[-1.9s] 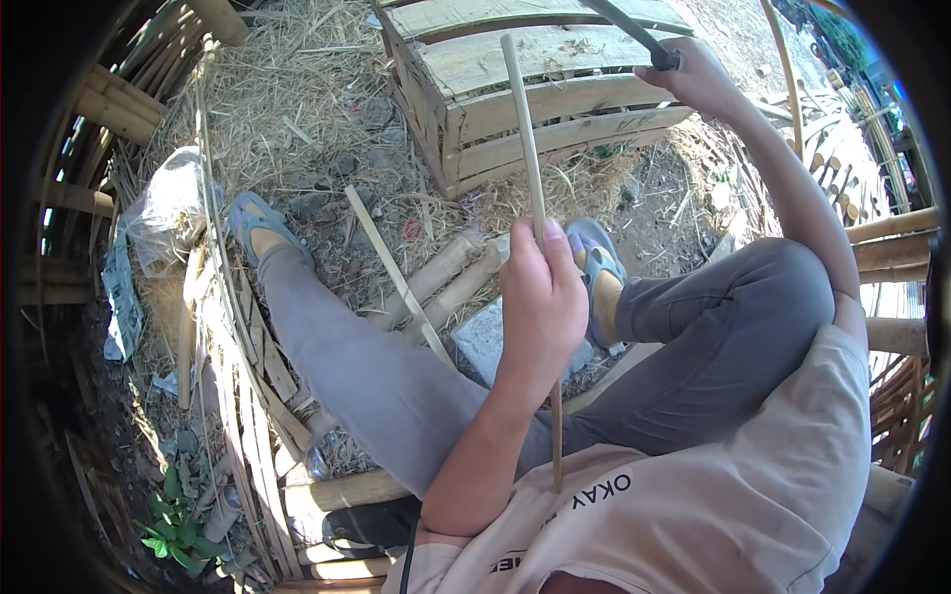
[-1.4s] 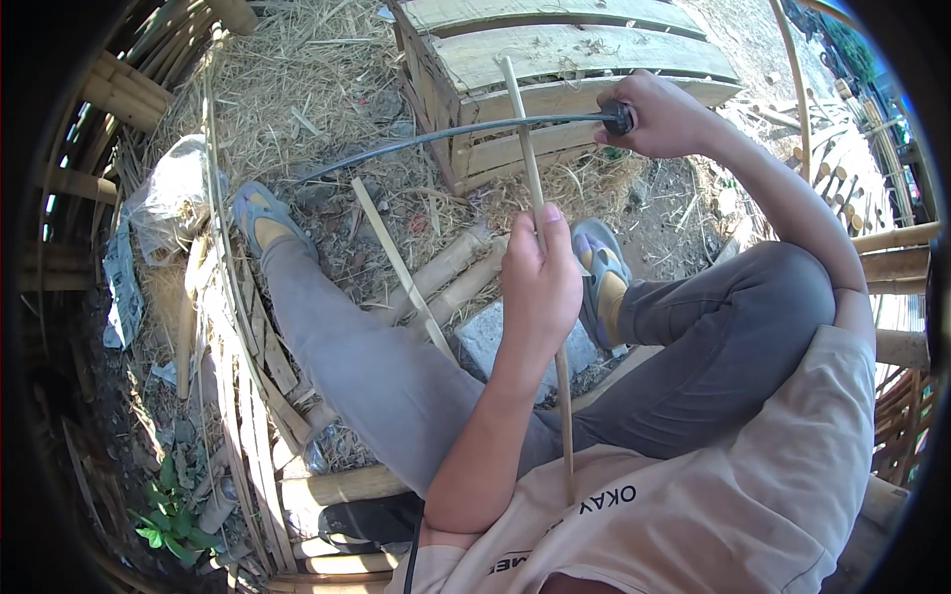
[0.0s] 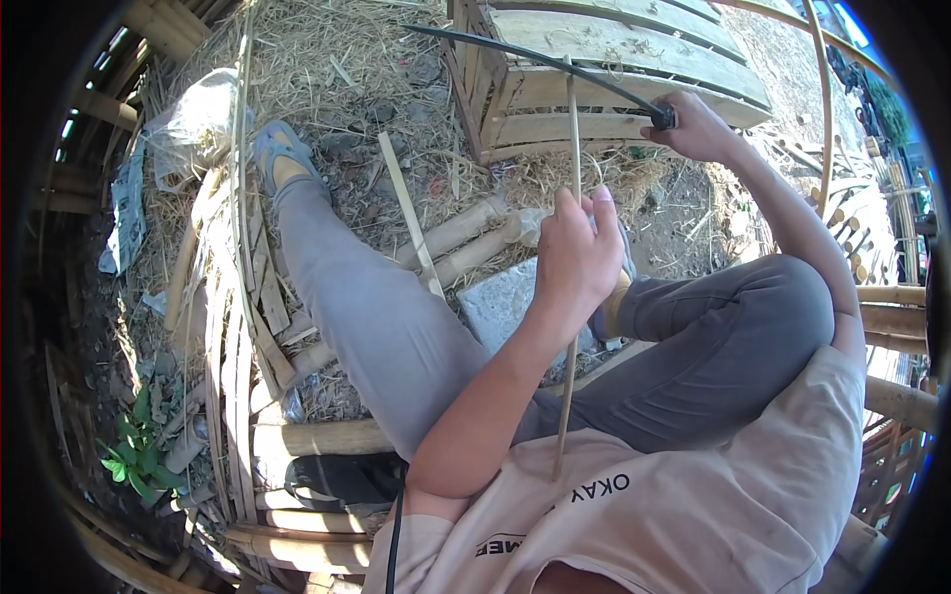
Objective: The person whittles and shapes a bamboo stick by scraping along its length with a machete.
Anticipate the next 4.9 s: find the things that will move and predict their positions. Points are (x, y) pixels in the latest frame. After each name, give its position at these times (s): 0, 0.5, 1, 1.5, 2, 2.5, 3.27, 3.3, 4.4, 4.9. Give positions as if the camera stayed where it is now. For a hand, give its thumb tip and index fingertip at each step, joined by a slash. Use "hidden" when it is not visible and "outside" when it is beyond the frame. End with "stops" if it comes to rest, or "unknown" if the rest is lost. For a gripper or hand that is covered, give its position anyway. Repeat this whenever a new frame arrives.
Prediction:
machete with dark blade: (550, 62) (507, 116) (556, 77) (565, 72) (581, 76) stops
flat bamboo stick: (578, 215) (592, 215) (610, 223) (606, 246) (619, 239) stops
long thin bamboo sliver: (239, 119) (239, 119) (239, 119) (239, 119) (242, 135) (238, 131) (237, 135) (251, 132) (241, 150) (239, 151)
short bamboo offcut strip: hidden hidden hidden hidden hidden hidden (259, 247) (260, 248) (262, 264) (75, 361)
left hand: (606, 192)/(593, 214) (619, 217)/(600, 218) (642, 241)/(606, 223) (239, 230)/(239, 231) (255, 261)/(246, 255) (250, 229)/(267, 240) (268, 271)/(274, 275) (271, 273)/(275, 282) (274, 302)/(273, 319) (66, 447)/(90, 510)
right hand: (649, 130)/(660, 125) (630, 165)/(641, 156) (621, 170)/(609, 166) (614, 164)/(617, 160) (627, 168)/(626, 160) (627, 166)/(631, 159) (628, 166)/(631, 161) (629, 168)/(631, 162) (631, 170)/(641, 164) (628, 171)/(636, 157)

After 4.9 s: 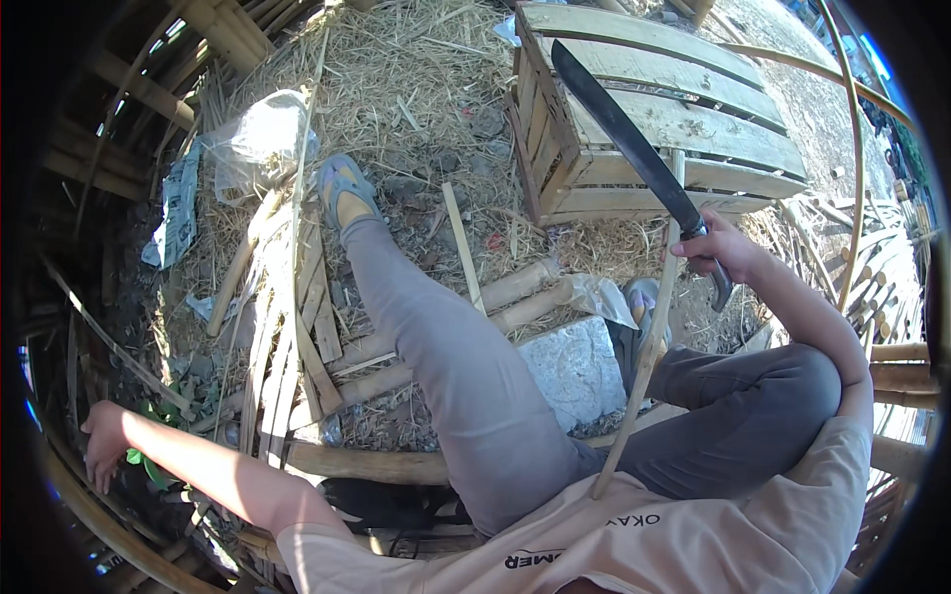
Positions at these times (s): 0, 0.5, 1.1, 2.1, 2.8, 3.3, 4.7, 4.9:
machete with dark blade: (642, 154) (648, 152) (651, 158) (607, 168) (551, 254) (551, 254) (587, 158) (581, 168)
flat bamboo stick: (660, 315) (663, 313) (661, 317) (607, 304) (604, 300) (601, 302) (591, 233) (596, 233)
left hand: (88, 423)/(101, 485) (269, 293)/(243, 287) (601, 370)/(582, 338) (606, 316)/(614, 344) (597, 325)/(608, 361) (596, 327)/(605, 361) (598, 246)/(578, 246) (606, 238)/(587, 235)
right hand: (676, 249)/(684, 235) (679, 247)/(678, 242) (677, 248)/(682, 245) (680, 253)/(699, 250) (667, 266)/(684, 258) (687, 247)/(681, 234) (685, 211)/(699, 204) (683, 219)/(700, 212)

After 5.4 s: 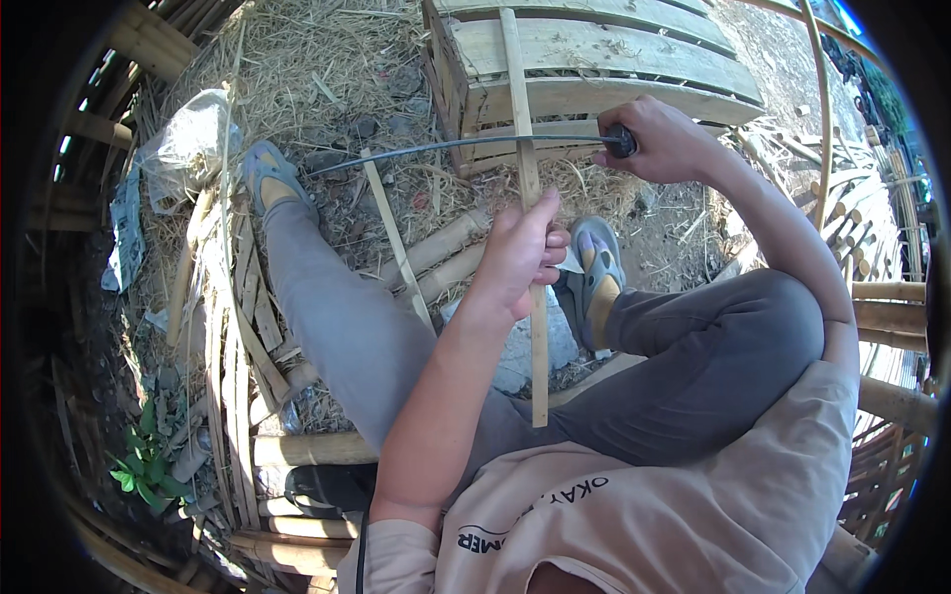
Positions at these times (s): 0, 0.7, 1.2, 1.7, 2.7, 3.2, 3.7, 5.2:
machete with dark blade: (473, 141) (478, 145) (468, 146) (468, 165) (472, 169) (537, 70) (462, 136) (454, 141)
flat bamboo stick: (532, 208) (543, 213) (542, 229) (531, 211) (533, 213) (537, 213) (536, 219) (538, 223)
left hand: (551, 188)/(552, 215) (561, 204)/(571, 219) (547, 195)/(562, 219) (544, 211)/(532, 223) (546, 211)/(537, 225) (550, 214)/(538, 236) (552, 213)/(541, 234) (553, 220)/(540, 239)
right hand: (601, 160)/(624, 145) (606, 162)/(627, 147) (598, 164)/(616, 141) (594, 164)/(622, 155) (625, 157)/(623, 143) (646, 138)/(655, 136) (602, 158)/(610, 141) (605, 154)/(604, 141)

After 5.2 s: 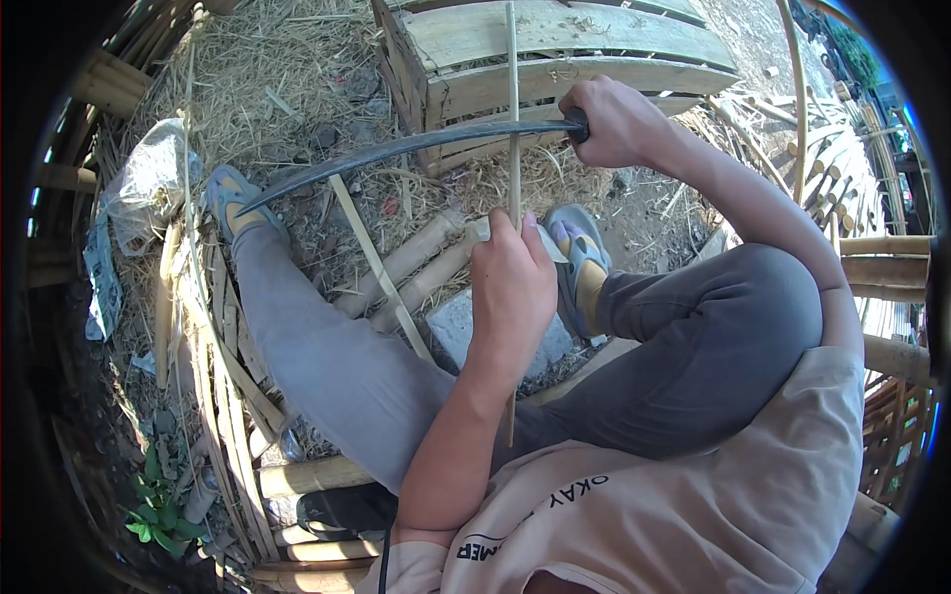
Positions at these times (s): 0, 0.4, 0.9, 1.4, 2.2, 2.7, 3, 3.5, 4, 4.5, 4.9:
machete with dark blade: (416, 143) (422, 145) (457, 122) (460, 42) (448, 111) (427, 131) (419, 144) (444, 158) (416, 108) (491, 39) (459, 103)
flat bamboo stick: (516, 220) (512, 219) (506, 217) (499, 214) (502, 223) (495, 211) (507, 203) (508, 214) (494, 221) (524, 246) (508, 248)
left hand: (532, 215)/(519, 236) (529, 211)/(517, 235) (518, 211)/(508, 233) (516, 210)/(506, 232) (517, 216)/(511, 238) (516, 206)/(510, 230) (522, 194)/(517, 221) (524, 214)/(516, 233) (519, 210)/(516, 240) (539, 245)/(530, 269) (538, 231)/(532, 265)
right hand: (579, 137)/(576, 123) (588, 124)/(582, 109) (611, 108)/(608, 95) (605, 97)/(622, 98) (612, 111)/(608, 100) (607, 125)/(603, 116) (587, 135)/(576, 120) (604, 123)/(595, 107) (589, 130)/(597, 116) (633, 97)/(628, 88) (610, 127)/(620, 107)

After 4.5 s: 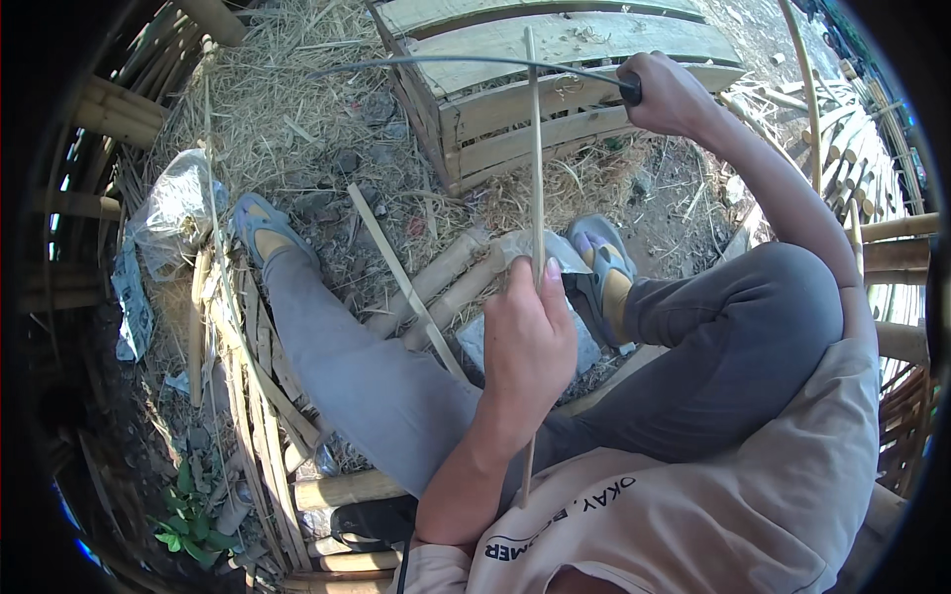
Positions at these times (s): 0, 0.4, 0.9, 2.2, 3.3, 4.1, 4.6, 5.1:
machete with dark blade: (490, 59) (466, 126) (444, 133) (458, 140) (470, 100) (610, 64) (522, 115) (589, 100)
flat bamboo stick: (538, 263) (522, 266) (526, 248) (525, 250) (546, 254) (524, 250) (512, 157) (533, 156)
left hand: (551, 261)/(546, 285) (550, 247)/(547, 280) (542, 244)/(538, 265) (544, 247)/(539, 271) (558, 265)/(548, 272) (536, 259)/(535, 276) (505, 142)/(523, 172) (534, 137)/(551, 170)
right hand: (635, 104)/(629, 95) (615, 136)/(623, 115) (586, 153)/(606, 134) (592, 152)/(620, 143) (615, 121)/(615, 115) (592, 114)/(620, 126) (588, 223)/(595, 229) (607, 198)/(620, 204)

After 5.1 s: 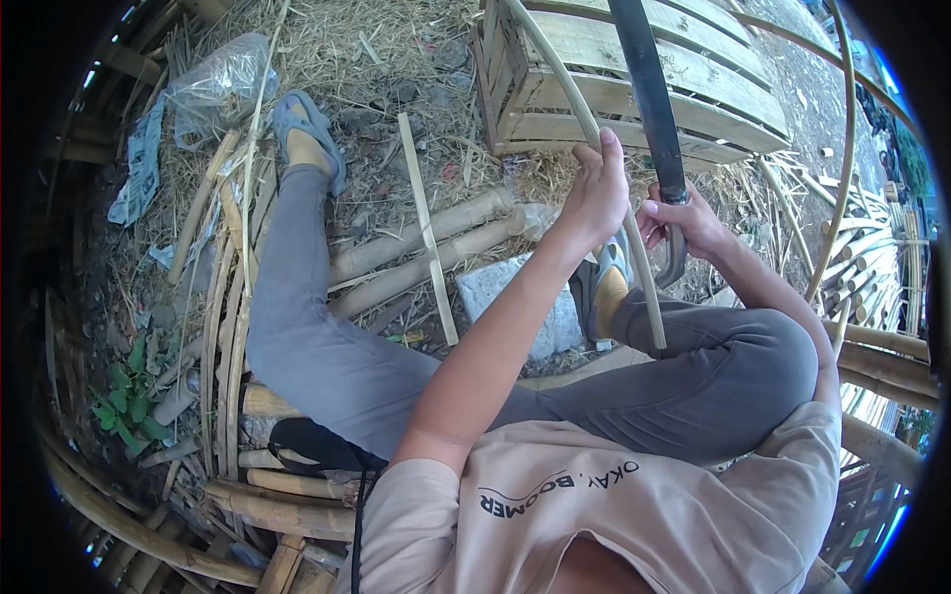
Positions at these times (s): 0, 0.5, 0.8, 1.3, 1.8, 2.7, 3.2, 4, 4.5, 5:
machete with dark blade: (657, 116) (550, 120) (526, 117) (498, 113) (492, 91) (498, 121) (487, 122) (520, 70) (475, 126) (459, 167)
flat bamboo stick: (594, 141) (559, 199) (545, 196) (561, 172) (555, 170) (551, 177) (559, 186) (559, 190) (555, 192) (552, 195)
left hand: (606, 125)/(602, 161) (574, 190)/(569, 192) (555, 154)/(568, 177) (562, 143)/(573, 169) (560, 145)/(562, 168) (569, 142)/(567, 166) (586, 166)/(572, 185) (584, 176)/(568, 191) (563, 164)/(569, 199) (569, 180)/(574, 202)
right hand: (643, 200)/(651, 209) (637, 195)/(665, 198) (645, 160)/(673, 145) (635, 133)/(654, 128) (613, 151)/(634, 139) (617, 141)/(639, 124) (613, 147)/(628, 135) (647, 138)/(644, 133) (605, 179)/(624, 175) (620, 178)/(618, 161)

